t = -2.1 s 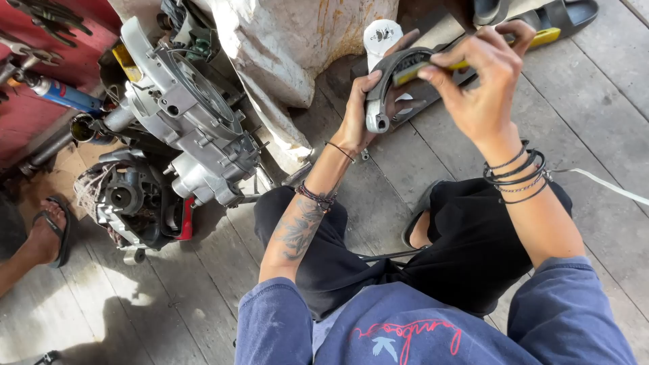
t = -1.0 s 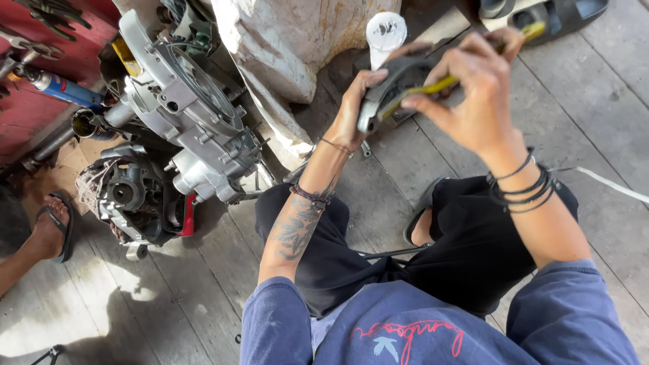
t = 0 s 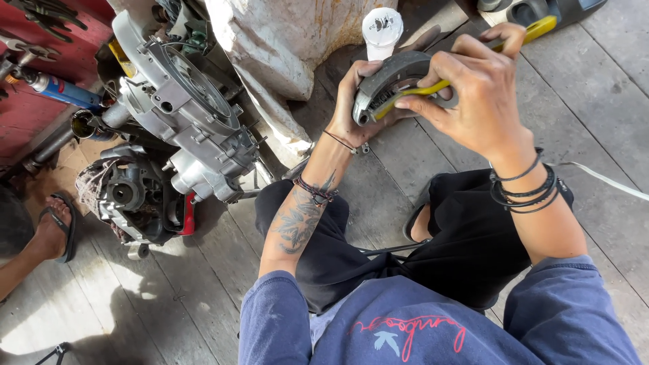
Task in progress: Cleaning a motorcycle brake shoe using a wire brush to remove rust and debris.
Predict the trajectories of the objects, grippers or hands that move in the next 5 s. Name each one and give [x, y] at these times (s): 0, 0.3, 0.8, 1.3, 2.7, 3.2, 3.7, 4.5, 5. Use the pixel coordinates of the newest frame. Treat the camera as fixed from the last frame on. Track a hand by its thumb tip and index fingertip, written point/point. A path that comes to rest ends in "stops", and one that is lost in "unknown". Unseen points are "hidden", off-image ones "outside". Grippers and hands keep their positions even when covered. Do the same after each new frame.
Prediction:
curved metal brake shoe: [391, 71] [380, 50] [376, 69] [375, 68] [384, 71] [380, 74] [378, 75] [365, 83] [366, 85]
yellow-handled wire brush: [458, 71] [490, 56] [495, 52] [485, 42] [481, 38] [475, 30] [454, 60] [454, 58] [460, 56]
left hand: [371, 66]/[398, 62] [341, 62]/[393, 14] [391, 105]/[389, 17] [387, 102]/[394, 19] [399, 108]/[404, 25] [398, 109]/[396, 23] [383, 117]/[408, 21] [373, 127]/[398, 31] [379, 128]/[398, 35]
right hand: [393, 98]/[435, 91] [413, 67]/[460, 64] [427, 38]/[474, 54] [438, 40]/[474, 47] [427, 48]/[460, 49] [433, 40]/[465, 32] [405, 86]/[434, 67] [399, 77]/[432, 64] [415, 62]/[442, 61]

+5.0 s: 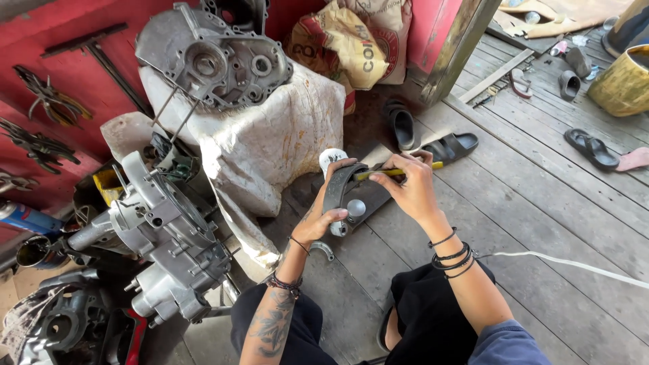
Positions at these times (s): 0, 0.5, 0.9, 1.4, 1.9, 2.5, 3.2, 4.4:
curved metal brake shoe: [337, 189] [331, 189] [329, 189] [327, 171] [346, 187] [348, 190] [350, 194] [348, 196]
yellow-handled wire brush: [396, 171] [372, 190] [383, 179] [363, 199] [402, 178] [399, 171] [396, 186] [394, 185]
left hand: [349, 216]/[354, 159] [341, 217]/[351, 162] [339, 211]/[343, 159] [328, 201]/[336, 147] [357, 221]/[361, 164] [364, 220]/[355, 167] [368, 225]/[355, 173] [364, 229]/[355, 177]
right hand: [367, 176]/[385, 175] [348, 193]/[365, 196] [358, 180]/[368, 176] [343, 195]/[353, 196] [377, 182]/[392, 182] [371, 181]/[387, 178] [366, 192]/[385, 196] [368, 191]/[387, 194]

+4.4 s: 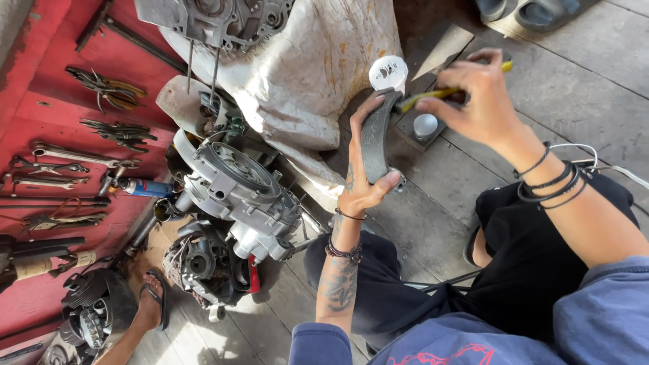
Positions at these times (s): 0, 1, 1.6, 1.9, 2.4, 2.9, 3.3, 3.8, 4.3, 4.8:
curved metal brake shoe: [374, 135] [370, 131] [369, 133] [365, 123] [353, 125] [379, 135] [380, 132] [373, 132] [369, 129] [362, 129]
yellow-handled wire brush: [451, 89] [458, 86] [457, 92] [478, 85] [474, 97] [450, 105] [452, 111] [451, 124] [427, 154] [441, 127]
left hand: [399, 177]/[382, 101] [392, 154]/[375, 97] [380, 159]/[381, 104] [354, 143]/[379, 111] [330, 149]/[373, 97] [370, 135]/[406, 109] [376, 138]/[401, 107] [366, 137]/[401, 104] [356, 147]/[392, 100] [350, 152]/[380, 95]
right hand: [411, 108]/[441, 104] [410, 95]/[436, 96] [406, 108]/[439, 102] [428, 102]/[460, 96] [438, 103]/[457, 96] [409, 123]/[428, 123] [401, 130]/[419, 136] [411, 132]/[421, 134] [396, 161]/[407, 163] [404, 128]/[420, 134]

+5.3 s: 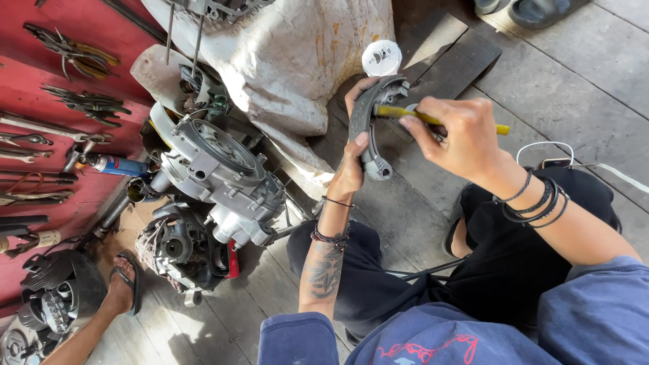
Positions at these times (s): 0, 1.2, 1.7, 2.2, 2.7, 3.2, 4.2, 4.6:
curved metal brake shoe: [363, 116] [359, 112] [350, 111] [351, 112] [377, 109] [372, 102] [406, 105] [399, 111]
yellow-handled wire brush: [440, 120] [440, 110] [428, 111] [424, 112] [432, 151] [489, 92] [495, 78] [482, 77]
left hand: [363, 138]/[373, 77] [357, 138]/[362, 73] [339, 145]/[347, 73] [340, 151]/[349, 75] [355, 143]/[396, 77] [334, 123]/[393, 69] [329, 110]/[408, 75] [330, 108]/[407, 84]
right hand: [407, 114]/[418, 124] [407, 103]/[425, 118] [403, 100]/[416, 120] [408, 105]/[427, 128] [405, 166]/[420, 165] [459, 123]/[471, 91] [441, 80]/[480, 95] [429, 84]/[472, 79]

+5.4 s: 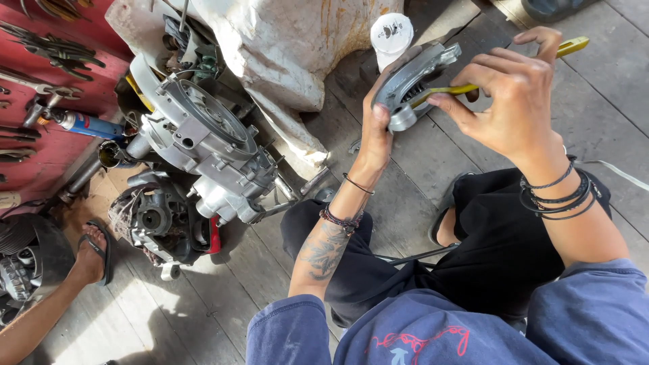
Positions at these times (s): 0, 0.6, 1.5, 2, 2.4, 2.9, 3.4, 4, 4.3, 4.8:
curved metal brake shoe: [406, 79] [400, 79] [407, 83] [410, 79] [413, 78] [412, 74] [394, 67] [401, 68] [397, 82] [415, 83]
yellow-handled wire brush: [491, 79] [502, 66] [451, 105] [475, 87] [491, 79] [489, 73] [508, 59] [500, 41] [506, 45] [489, 72]
left hand: [379, 111]/[414, 54] [382, 115]/[405, 54] [356, 101]/[415, 54] [362, 89]/[412, 57] [359, 77]/[408, 69] [365, 74]/[407, 63] [342, 81]/[388, 52] [355, 83]/[393, 56] [336, 77]/[407, 53] [351, 81]/[420, 61]
right hand: [426, 89]/[458, 94] [435, 73]/[465, 77] [407, 119]/[432, 119] [412, 95]/[445, 104] [416, 82]/[449, 96] [412, 81]/[448, 91] [428, 59]/[464, 68] [440, 55]/[473, 45] [444, 64]/[479, 53] [422, 78]/[448, 83]

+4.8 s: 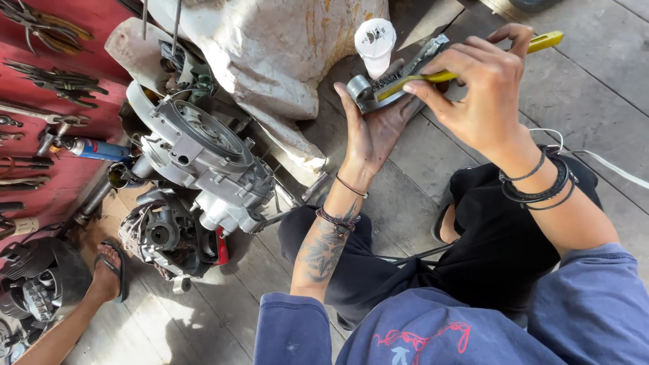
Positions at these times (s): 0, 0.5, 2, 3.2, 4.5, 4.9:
curved metal brake shoe: [398, 83] [402, 81] [365, 84] [375, 94] [368, 99] [360, 99]
yellow-handled wire brush: [467, 69] [454, 81] [439, 107] [493, 77] [509, 46] [501, 54]
left hand: [336, 85]/[401, 62] [345, 79]/[412, 62] [367, 169]/[372, 51] [437, 154]/[371, 52] [367, 185]/[387, 64] [344, 171]/[377, 62]
right hand: [402, 78]/[427, 82] [397, 95]/[423, 93] [400, 106]/[430, 115] [433, 65]/[472, 77] [459, 67]/[481, 48] [453, 67]/[475, 53]

